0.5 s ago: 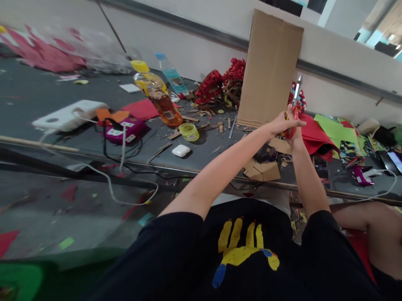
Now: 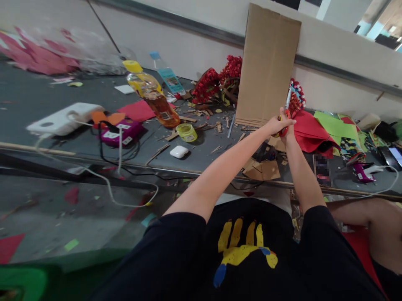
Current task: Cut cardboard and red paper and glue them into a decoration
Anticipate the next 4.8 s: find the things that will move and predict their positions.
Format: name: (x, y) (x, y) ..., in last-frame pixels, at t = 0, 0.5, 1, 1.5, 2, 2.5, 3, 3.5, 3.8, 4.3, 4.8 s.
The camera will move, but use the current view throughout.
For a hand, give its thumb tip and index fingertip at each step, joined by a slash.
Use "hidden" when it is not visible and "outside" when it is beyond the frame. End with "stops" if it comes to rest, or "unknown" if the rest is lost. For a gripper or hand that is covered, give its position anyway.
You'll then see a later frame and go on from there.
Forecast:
red and yellow scissors: (288, 109) (294, 132) (299, 155) (305, 156) stops
curved printed cardboard piece: (262, 170) (262, 170) (255, 169) (257, 160) (251, 149) (260, 123) (258, 138) (254, 135) (251, 135) (252, 128) (226, 127)
left hand: (295, 121)/(288, 121) (282, 158)/(280, 153) (267, 181)/(273, 179) (274, 177)/(275, 162) (251, 156)/(258, 154) (257, 121)/(260, 111) (256, 133)/(261, 126) (241, 138)/(242, 133) (240, 140)/(237, 136) (242, 140)/(240, 135) (220, 141)/(217, 143)

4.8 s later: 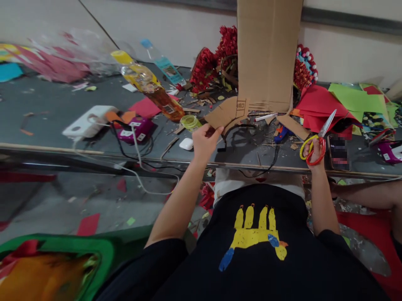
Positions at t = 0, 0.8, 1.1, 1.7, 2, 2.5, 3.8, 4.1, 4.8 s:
red and yellow scissors: (318, 140) (319, 139) (319, 140) (319, 140) (324, 142) (315, 142) hidden (320, 179) (330, 169)
curved printed cardboard piece: (227, 113) (228, 118) (230, 112) (235, 118) stops
plain rectangular cardboard piece: (293, 126) (293, 126) (293, 126) (293, 126) (293, 126) (293, 126) (290, 122) (291, 119) (302, 152)
left hand: (224, 128)/(221, 131) (221, 136)/(217, 133) (220, 124)/(217, 122) (208, 133)/(211, 134) (203, 131)/(207, 132) (205, 139)/(210, 139) (299, 134)/(303, 133) (303, 131)/(303, 134) (280, 167)/(284, 169)
right hand: (315, 138)/(309, 144) (315, 138)/(309, 143) (316, 138)/(310, 144) (316, 137)/(310, 143) (309, 141)/(312, 140) (310, 152)/(317, 148) unknown

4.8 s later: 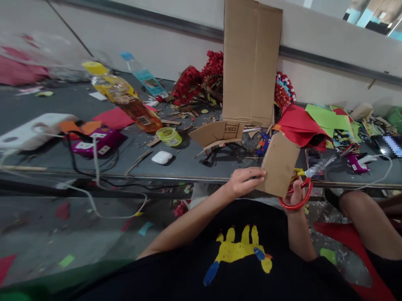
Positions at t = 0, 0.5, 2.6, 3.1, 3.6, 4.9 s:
red and yellow scissors: (305, 180) (286, 183) hidden hidden (269, 193) hidden
plain rectangular cardboard piece: (279, 165) (261, 168) (233, 173) (233, 175) (235, 175) (240, 181)
left hand: (259, 180)/(263, 182) (257, 195)/(254, 179) (223, 176)/(217, 175) (223, 180)/(216, 179) (224, 181)/(219, 177) (233, 184)/(227, 182)
right hand: (292, 180)/(288, 177) (265, 182)/(274, 183) unknown

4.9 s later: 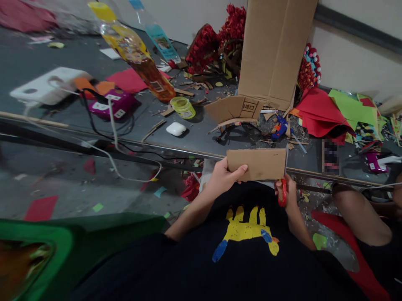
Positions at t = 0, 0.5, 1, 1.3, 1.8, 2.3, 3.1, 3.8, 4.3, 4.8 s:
red and yellow scissors: hidden hidden (272, 193) (270, 192) hidden hidden (277, 189) (279, 190) stops
plain rectangular cardboard piece: (256, 164) (253, 160) (241, 156) (240, 150) (238, 150) (240, 152) (253, 156) (259, 160) stops
left hand: (248, 166)/(241, 163) (244, 165)/(238, 159) (231, 145)/(233, 144) (229, 141)/(231, 139) (225, 142)/(226, 140) (228, 146)/(228, 144) (242, 149)/(242, 145) (249, 154)/(248, 150) (248, 156)/(247, 152) (250, 153)/(249, 149)

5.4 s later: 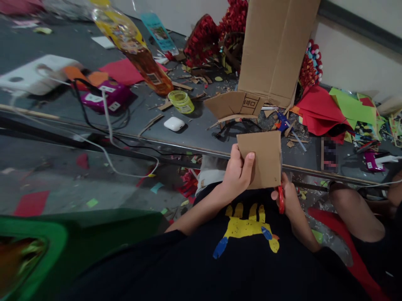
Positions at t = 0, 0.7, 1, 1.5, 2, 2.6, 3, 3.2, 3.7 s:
plain rectangular cardboard piece: (260, 160) (257, 157) (258, 161) (261, 168) (261, 170) (259, 168) (257, 167) (254, 165) (256, 169)
left hand: (251, 154)/(249, 149) (247, 146)/(248, 144) (248, 153)/(248, 148) (251, 160)/(250, 156) (251, 164)/(250, 159) (248, 161)/(248, 158) (247, 159)/(247, 156) (245, 156)/(246, 154) (248, 160)/(248, 158)
right hand: (273, 188)/(274, 184) (269, 193)/(268, 185) (267, 198)/(267, 188) (268, 197)/(269, 192) unknown

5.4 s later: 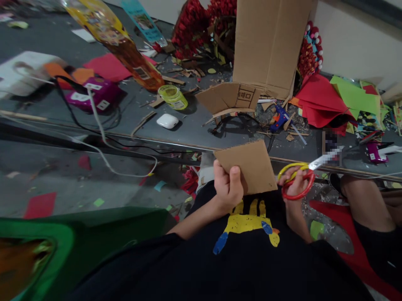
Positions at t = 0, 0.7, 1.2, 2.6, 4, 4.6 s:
red and yellow scissors: (305, 171) (298, 173) (283, 183) (287, 176) (278, 178) (291, 175)
plain rectangular cardboard piece: (247, 168) (257, 160) (253, 167) (248, 160) (251, 167) (247, 153)
left hand: (234, 166)/(234, 158) (240, 163)/(251, 161) (240, 160)/(244, 153) (236, 150)/(239, 148) (240, 160)/(241, 157) (230, 148)/(228, 142)
right hand: (296, 170)/(291, 173) (295, 179)/(287, 176) (269, 193)/(273, 181) (286, 182)/(267, 178) (267, 186)/(266, 182) (299, 175)/(279, 176)

